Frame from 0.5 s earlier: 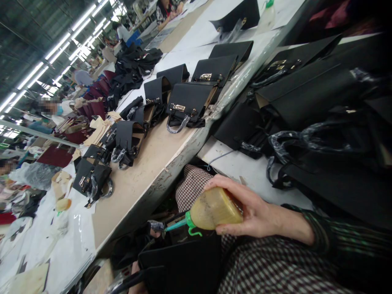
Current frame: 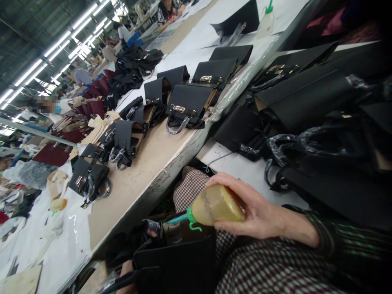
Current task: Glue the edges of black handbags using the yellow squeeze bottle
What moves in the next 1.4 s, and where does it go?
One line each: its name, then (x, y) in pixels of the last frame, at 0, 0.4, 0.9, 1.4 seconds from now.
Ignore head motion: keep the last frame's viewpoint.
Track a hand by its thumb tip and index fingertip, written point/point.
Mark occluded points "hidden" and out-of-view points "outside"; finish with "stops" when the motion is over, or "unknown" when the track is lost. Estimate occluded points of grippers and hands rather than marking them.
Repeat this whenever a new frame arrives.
yellow squeeze bottle with green nozzle: (215, 207) (225, 189) (204, 179) (204, 182)
right hand: (215, 226)/(207, 186) (224, 195)/(217, 173) (203, 189)/(199, 168) (202, 193)/(197, 173)

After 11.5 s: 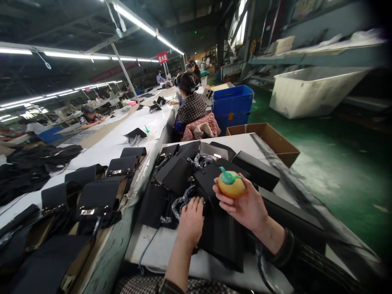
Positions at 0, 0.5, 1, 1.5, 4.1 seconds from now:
yellow squeeze bottle with green nozzle: (231, 184) (257, 202) outside outside outside
black handbag with wrapped handles: (199, 204) (201, 185) outside outside hidden
left hand: (201, 218)/(202, 203) (183, 185)/(175, 189) unknown
right hand: (235, 174)/(219, 180) (261, 187)/(233, 195) (186, 260)/(161, 292) outside (137, 284)/outside

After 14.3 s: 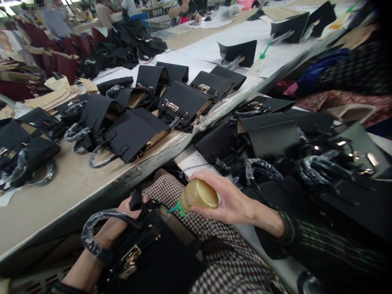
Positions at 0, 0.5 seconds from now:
yellow squeeze bottle with green nozzle: (198, 196) (207, 201)
right hand: (191, 210)/(189, 181) (199, 215)/(197, 190)

